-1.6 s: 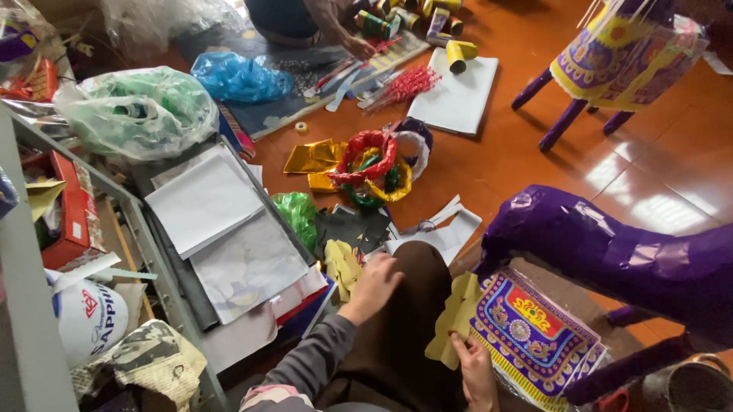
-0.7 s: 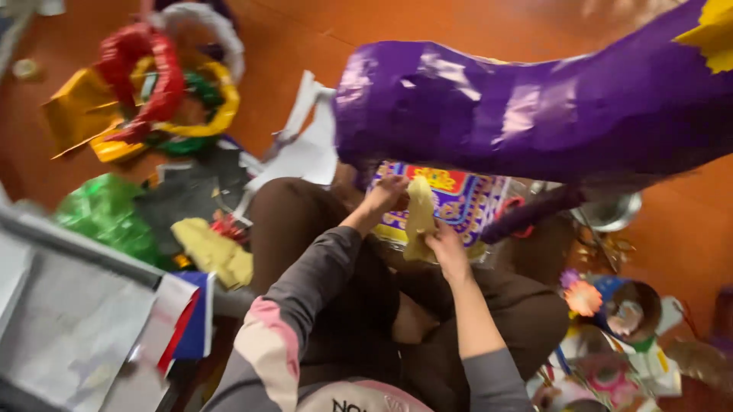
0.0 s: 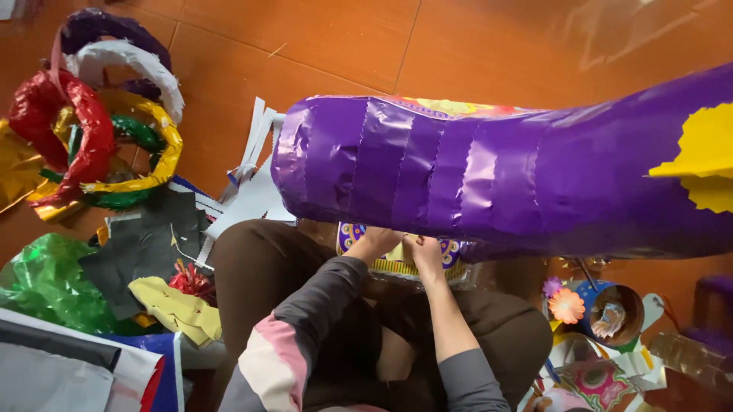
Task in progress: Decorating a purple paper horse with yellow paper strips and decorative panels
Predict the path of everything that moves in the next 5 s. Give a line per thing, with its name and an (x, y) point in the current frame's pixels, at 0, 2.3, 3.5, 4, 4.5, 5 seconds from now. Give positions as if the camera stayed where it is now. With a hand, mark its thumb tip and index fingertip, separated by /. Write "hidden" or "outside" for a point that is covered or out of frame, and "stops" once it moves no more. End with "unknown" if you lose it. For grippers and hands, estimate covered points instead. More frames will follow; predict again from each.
yellow scalloped paper cutout: (396, 250) (380, 281) (413, 223) (422, 223) (425, 227) (426, 241)
purple patterned saddle panel: (407, 246) (389, 324) (422, 244) (428, 236) (426, 235) (432, 238)
left hand: (404, 216)/(406, 223) (361, 263)/(368, 262) (299, 180)/(291, 191) (309, 187)/(296, 190) (311, 189)/(287, 187) (501, 180)/(474, 114)
right hand: (404, 240)/(410, 244) (368, 341)/(355, 306) (549, 248)/(547, 251) (575, 252)/(585, 266) (570, 259)/(585, 274) (589, 274)/(595, 280)

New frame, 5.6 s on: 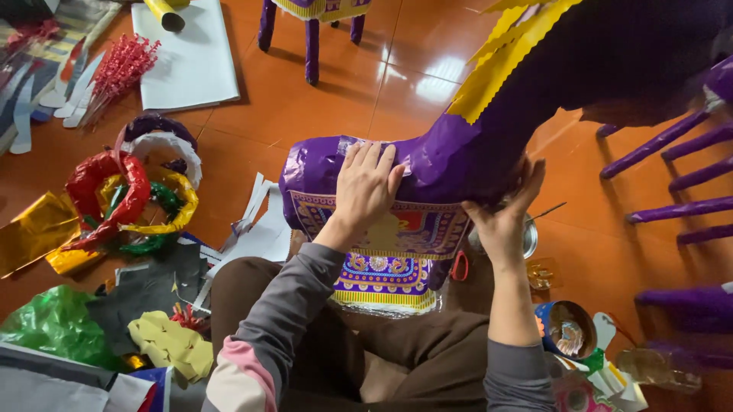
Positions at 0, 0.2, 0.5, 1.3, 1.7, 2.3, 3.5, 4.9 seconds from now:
left hand: (405, 167)/(393, 146) (407, 169)/(394, 145) (414, 171)/(398, 129) (292, 199)/(271, 158) (176, 258)/(177, 256) (242, 199)/(247, 211) (230, 199)/(235, 196) (337, 314)/(346, 315)
right hand: (456, 198)/(540, 162) (460, 202)/(541, 164) (500, 200)/(545, 169) (372, 202)/(353, 176) (400, 313)/(403, 316) (457, 317)/(452, 307) (461, 301)/(444, 290) (353, 318)/(354, 303)

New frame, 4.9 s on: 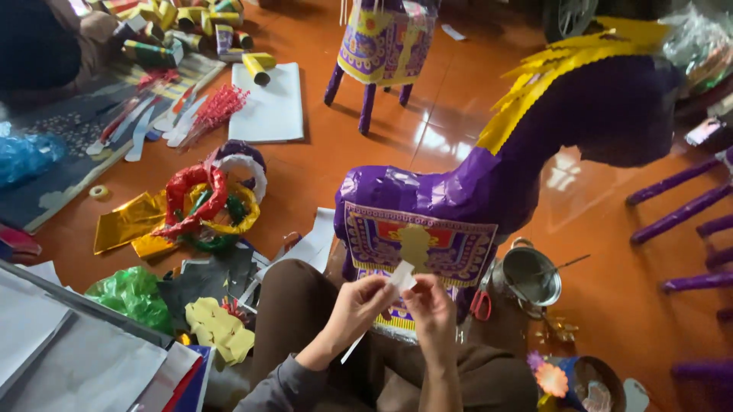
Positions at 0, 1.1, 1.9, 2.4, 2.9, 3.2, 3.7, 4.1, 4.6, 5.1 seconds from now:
white fringed paper strip: (376, 307) (387, 322) (418, 334) (542, 213) (558, 174) (563, 172) (573, 176) stops
left hand: (394, 288)/(398, 294) (386, 298)/(391, 289) (287, 239)/(292, 218) (458, 167)/(457, 95) (595, 121)/(583, 18) (598, 110)/(578, 16) (582, 115)/(572, 17) (432, 257)/(436, 244) (378, 304)/(379, 302) (370, 331)/(370, 320)
right hand: (406, 293)/(406, 285) (403, 305)/(402, 295) (434, 306)/(434, 296) (591, 173)/(602, 171) (616, 115)/(626, 115) (621, 119)/(659, 110) (652, 131)/(679, 116) (590, 330)/(594, 328) outside outside

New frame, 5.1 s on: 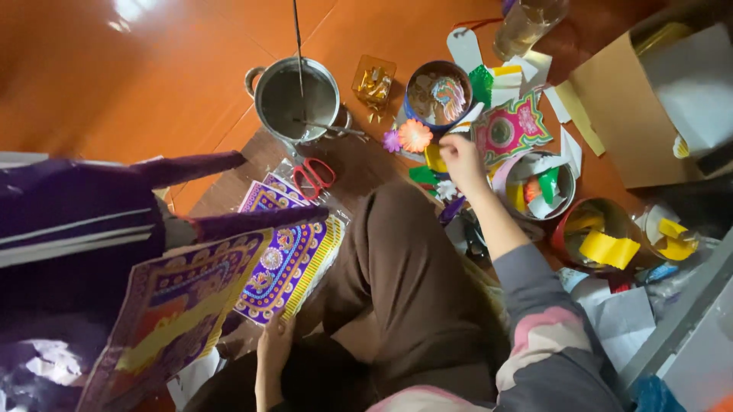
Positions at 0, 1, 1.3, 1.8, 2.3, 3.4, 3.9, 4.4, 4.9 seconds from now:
colorful dragon-head paper cutout: (449, 101) (379, 72) (290, 119) (285, 145) (280, 172) (281, 345) (286, 338) (284, 337) outside
left hand: (293, 319)/(285, 308) (288, 317)/(280, 313) (284, 309)/(286, 307) (294, 300)/(292, 292) (291, 310)/(287, 302) (276, 359)/(274, 357) (278, 362)/(274, 368) (280, 359)/(270, 369) outside
right hand: (444, 148)/(440, 145) (393, 74)/(387, 69) (304, 122)/(286, 106) (269, 159)/(285, 150) (293, 164)/(286, 162) (303, 333)/(284, 303) (307, 316)/(307, 306) (306, 313)/(304, 303) (174, 411)/outside

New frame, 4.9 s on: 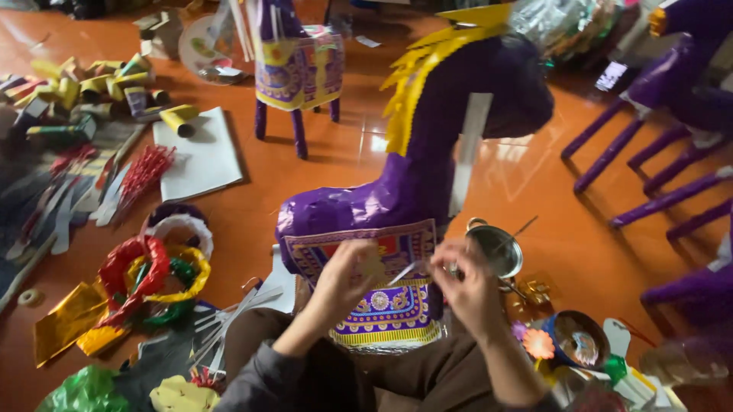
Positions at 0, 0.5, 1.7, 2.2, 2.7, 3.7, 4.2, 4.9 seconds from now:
colorful dragon-head paper cutout: (412, 270) (483, 105) (469, 99) (461, 98) stops
left hand: (381, 276)/(378, 247) (467, 123)/(416, 46) (453, 93)/(419, 6) (411, 112)/(369, 27) (284, 288)/(275, 281) (323, 302)/(318, 291) (319, 294)/(315, 291) (318, 297)/(313, 295)
right hand: (430, 263)/(433, 263) (487, 97)/(503, 114) (472, 118)/(551, 53) (554, 156)/(586, 135) (472, 299)/(470, 298) (477, 190)/(475, 180) (472, 139)/(478, 143) (481, 129)/(506, 134)

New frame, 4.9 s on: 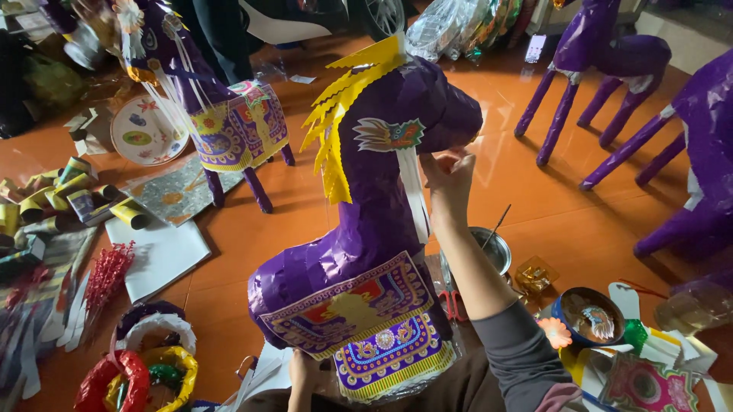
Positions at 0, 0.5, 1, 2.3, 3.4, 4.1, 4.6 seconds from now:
left hand: (323, 355)/(317, 354) (321, 355)/(315, 351) (317, 353)/(309, 350) (322, 355)/(313, 351) (242, 339)/(240, 329) (317, 252)/(323, 237) unknown
right hand: (424, 154)/(449, 149) (423, 143)/(489, 103) (415, 143)/(473, 109) (406, 147)/(469, 109) (465, 324)/(469, 330) (458, 333)/(457, 328) (593, 368)/(600, 375)

